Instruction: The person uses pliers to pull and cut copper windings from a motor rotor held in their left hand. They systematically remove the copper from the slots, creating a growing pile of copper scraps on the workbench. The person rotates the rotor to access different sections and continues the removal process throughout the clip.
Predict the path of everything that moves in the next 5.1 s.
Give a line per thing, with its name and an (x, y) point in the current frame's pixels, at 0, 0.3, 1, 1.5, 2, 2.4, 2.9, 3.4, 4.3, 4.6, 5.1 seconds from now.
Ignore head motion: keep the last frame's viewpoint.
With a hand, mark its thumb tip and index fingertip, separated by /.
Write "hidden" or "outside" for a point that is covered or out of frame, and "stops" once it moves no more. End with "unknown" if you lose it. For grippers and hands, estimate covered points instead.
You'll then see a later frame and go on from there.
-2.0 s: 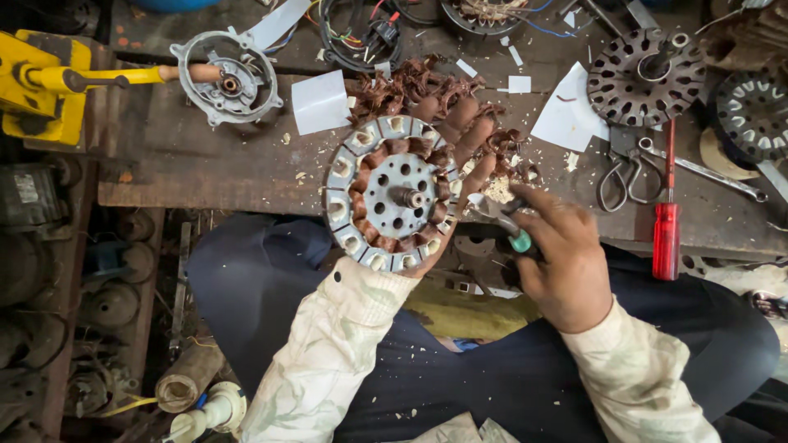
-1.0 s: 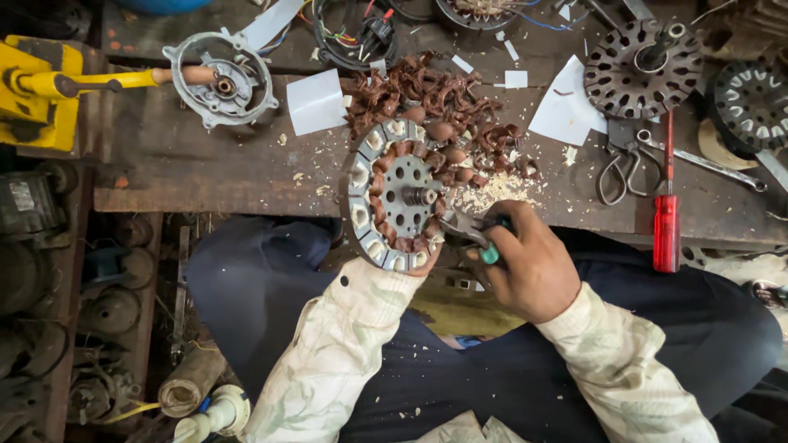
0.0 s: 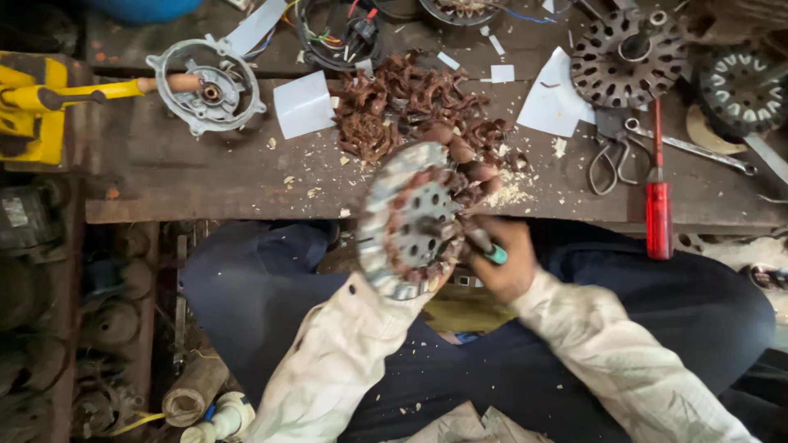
motor rotor with copper windings: (412, 221) (384, 205) (375, 201) (389, 218) (427, 220) (416, 182) (373, 154) (398, 188) (361, 147) (371, 171) (382, 187)
green-handled pliers: (484, 242) (469, 226) (468, 232) (467, 240) (473, 243) (472, 222) (485, 219) (464, 230) (503, 205) (470, 205) (476, 217)
left hand: (358, 187)/(438, 137) (365, 139)/(409, 120) (355, 150)/(399, 124) (380, 173)/(420, 144) (412, 182)/(458, 145) (400, 124)/(449, 96) (346, 128)/(372, 78) (347, 161)/(401, 111) (316, 129)/(332, 74) (354, 124)/(388, 96) (365, 124)/(402, 94)
right hand: (463, 251)/(456, 226) (458, 240)/(468, 219) (504, 263)/(479, 228) (476, 250)/(490, 195) (467, 252)/(459, 232) (451, 244)/(449, 228) (487, 256)/(493, 228) (484, 265)/(471, 225) (506, 234)/(503, 211) (497, 250)/(487, 212) (503, 261)/(490, 218)

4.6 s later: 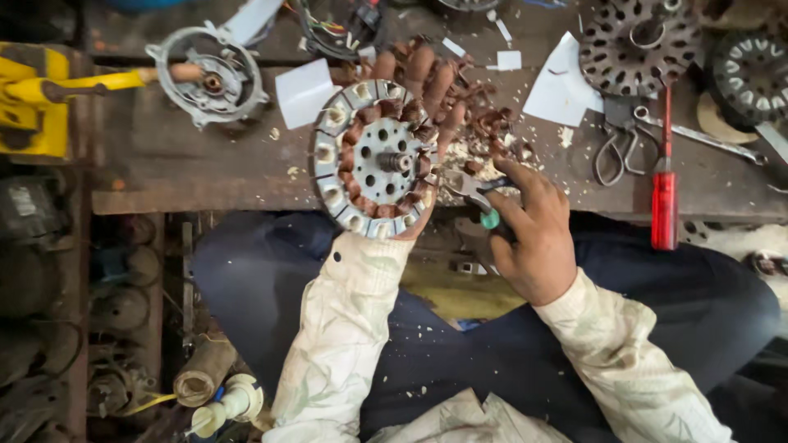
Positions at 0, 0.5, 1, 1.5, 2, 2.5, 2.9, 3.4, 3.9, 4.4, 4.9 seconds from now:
motor rotor with copper windings: (376, 160) (387, 175) (399, 183) (398, 183) (404, 192) (408, 209) (417, 210) (382, 186) (389, 196) (411, 206) (429, 228)
green-handled pliers: (475, 194) (481, 206) (481, 209) (481, 209) (481, 214) (487, 222) (477, 230) (479, 218) (473, 227) (473, 237) (476, 251)
left hand: (359, 113)/(392, 84) (370, 113)/(406, 82) (388, 127)/(421, 94) (388, 129)/(421, 95) (368, 153)/(448, 63) (406, 152)/(440, 136) (399, 171)/(444, 134) (368, 129)/(407, 111) (376, 138)/(416, 112) (399, 158)/(439, 142) (402, 199)/(455, 151)
right hand: (503, 239)/(493, 201) (508, 250)/(495, 207) (507, 249)/(496, 212) (501, 251)/(499, 211) (505, 256)/(493, 217) (508, 238)/(517, 186) (476, 236)/(472, 210) (492, 234)/(515, 193) (488, 259)/(491, 225) (471, 262)/(486, 242) (458, 263)/(465, 228)

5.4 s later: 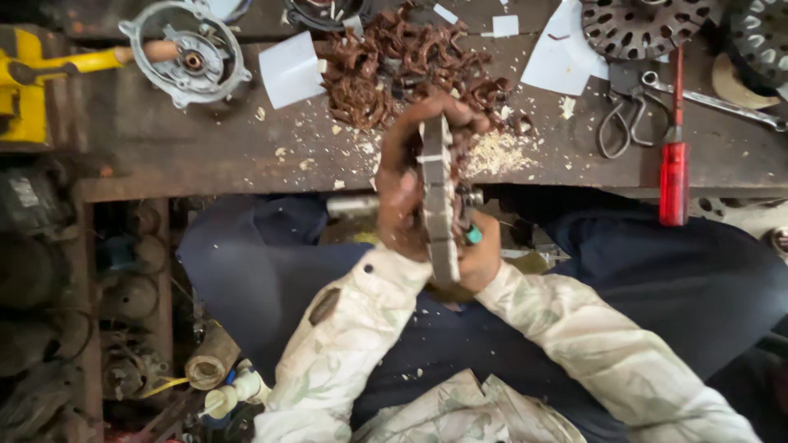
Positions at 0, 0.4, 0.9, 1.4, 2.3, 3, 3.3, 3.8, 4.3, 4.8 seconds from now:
motor rotor with copper windings: (440, 201) (386, 169) (375, 168) (389, 170) (371, 161) (361, 162) (371, 175) (404, 123) (414, 128) (420, 115)
green-handled pliers: (470, 229) (472, 193) (468, 190) (472, 199) (465, 183) (450, 203) (453, 207) (490, 173) (506, 126) (512, 105)
left hand: (399, 172)/(441, 113) (362, 107)/(412, 68) (366, 110)/(418, 83) (389, 125)/(440, 93) (346, 102)/(376, 56) (330, 102)/(359, 62) (356, 117)/(381, 79) (357, 127)/(371, 108) (439, 75)/(397, 52) (446, 62)/(397, 61)
right hand: (431, 242)/(430, 218) (483, 199)/(498, 163) (507, 225)/(482, 187) (471, 236)/(458, 220) (490, 227)/(474, 182) (478, 247)/(460, 200) (477, 244)/(464, 206) (511, 208)/(506, 180) (545, 156)/(537, 105) (558, 122)/(560, 94)

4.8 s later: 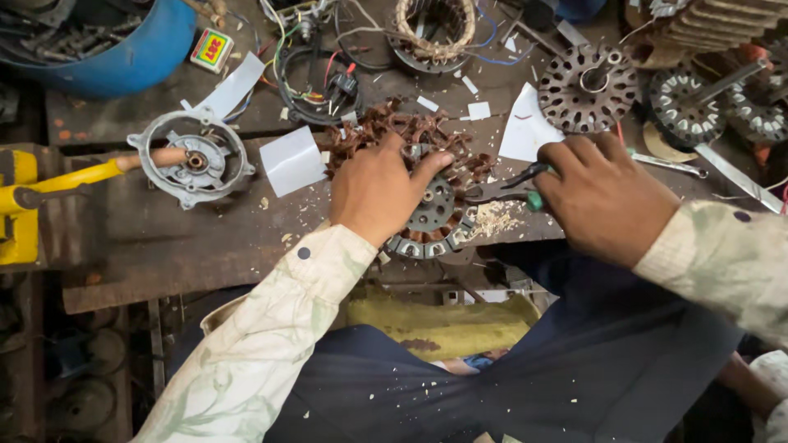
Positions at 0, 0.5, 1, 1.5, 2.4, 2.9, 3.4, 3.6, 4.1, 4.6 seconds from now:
motor rotor with copper windings: (424, 203) (420, 208) (426, 219) (430, 219) (430, 209) (433, 212) (429, 206) (428, 205) (437, 210) (435, 208)
green-handled pliers: (507, 191) (509, 202) (509, 199) (509, 209) (524, 203) (517, 209) (510, 202) (511, 197) (525, 197) (533, 206)
left hand: (448, 158)/(396, 155) (450, 164)/(396, 154) (452, 173)/(411, 154) (466, 189)/(418, 164) (458, 170)/(405, 151) (468, 171)/(412, 154) (454, 169)/(411, 157) (454, 168)/(411, 153) (455, 175)/(418, 154) (458, 174)/(425, 153)
right hand: (553, 205)/(549, 181) (555, 209)/(552, 187) (537, 206)/(539, 174) (521, 224)/(519, 201) (583, 218)/(550, 196) (563, 223)/(548, 209) (549, 210)/(538, 196) (543, 207)/(541, 161) (545, 205)/(546, 183) (568, 222)/(576, 183)

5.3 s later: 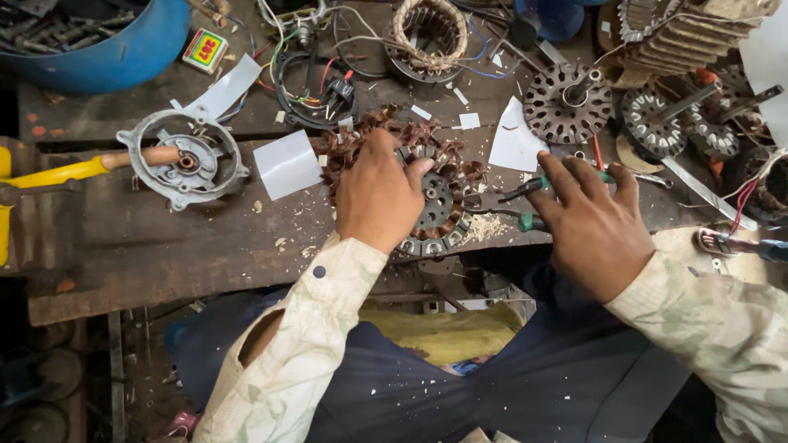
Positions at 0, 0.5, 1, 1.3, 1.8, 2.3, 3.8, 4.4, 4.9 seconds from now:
left hand: (426, 162)/(392, 147) (429, 164)/(395, 147) (438, 166)/(407, 145) (436, 167)/(409, 147) (438, 168)/(410, 140) (430, 164)/(400, 143) (430, 157)/(399, 139) (431, 164)/(403, 149) (426, 161)/(419, 136)
right hand: (565, 231)/(538, 191) (559, 236)/(527, 201) (546, 205)/(538, 178) (529, 215)/(538, 180) (526, 209)/(512, 182) (544, 224)/(551, 180) (520, 209)/(515, 158) (503, 219)/(504, 201) (557, 222)/(541, 191)

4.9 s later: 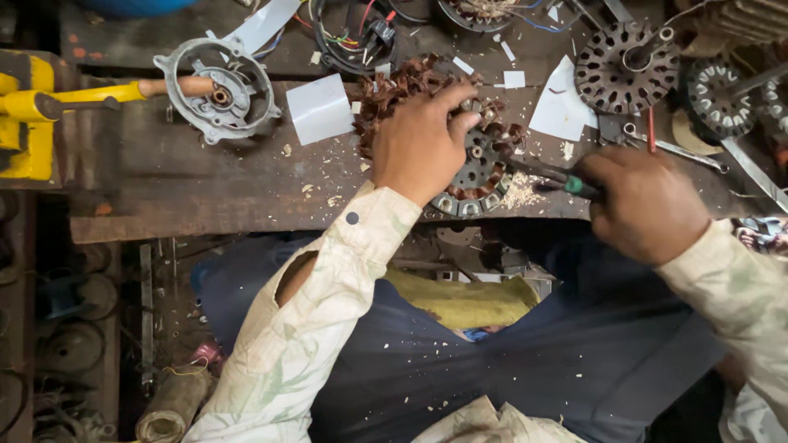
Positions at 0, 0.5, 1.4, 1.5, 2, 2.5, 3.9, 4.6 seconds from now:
green-handled pliers: (554, 176) (551, 170) (549, 166) (553, 151) (550, 164) (550, 175) stops
left hand: (476, 118)/(473, 91) (448, 117)/(433, 101) (465, 109)/(464, 98) (463, 110)/(461, 99) (469, 107)/(468, 106) (468, 110)/(474, 103) (468, 118)/(471, 109) (448, 116)/(459, 101)
right hand: (607, 201)/(595, 166) (594, 201)/(571, 166) (589, 169)/(588, 141) (584, 153)/(589, 109) (573, 177)/(580, 146) (577, 182)/(584, 150) (557, 179)/(580, 152) (566, 190)/(582, 155)

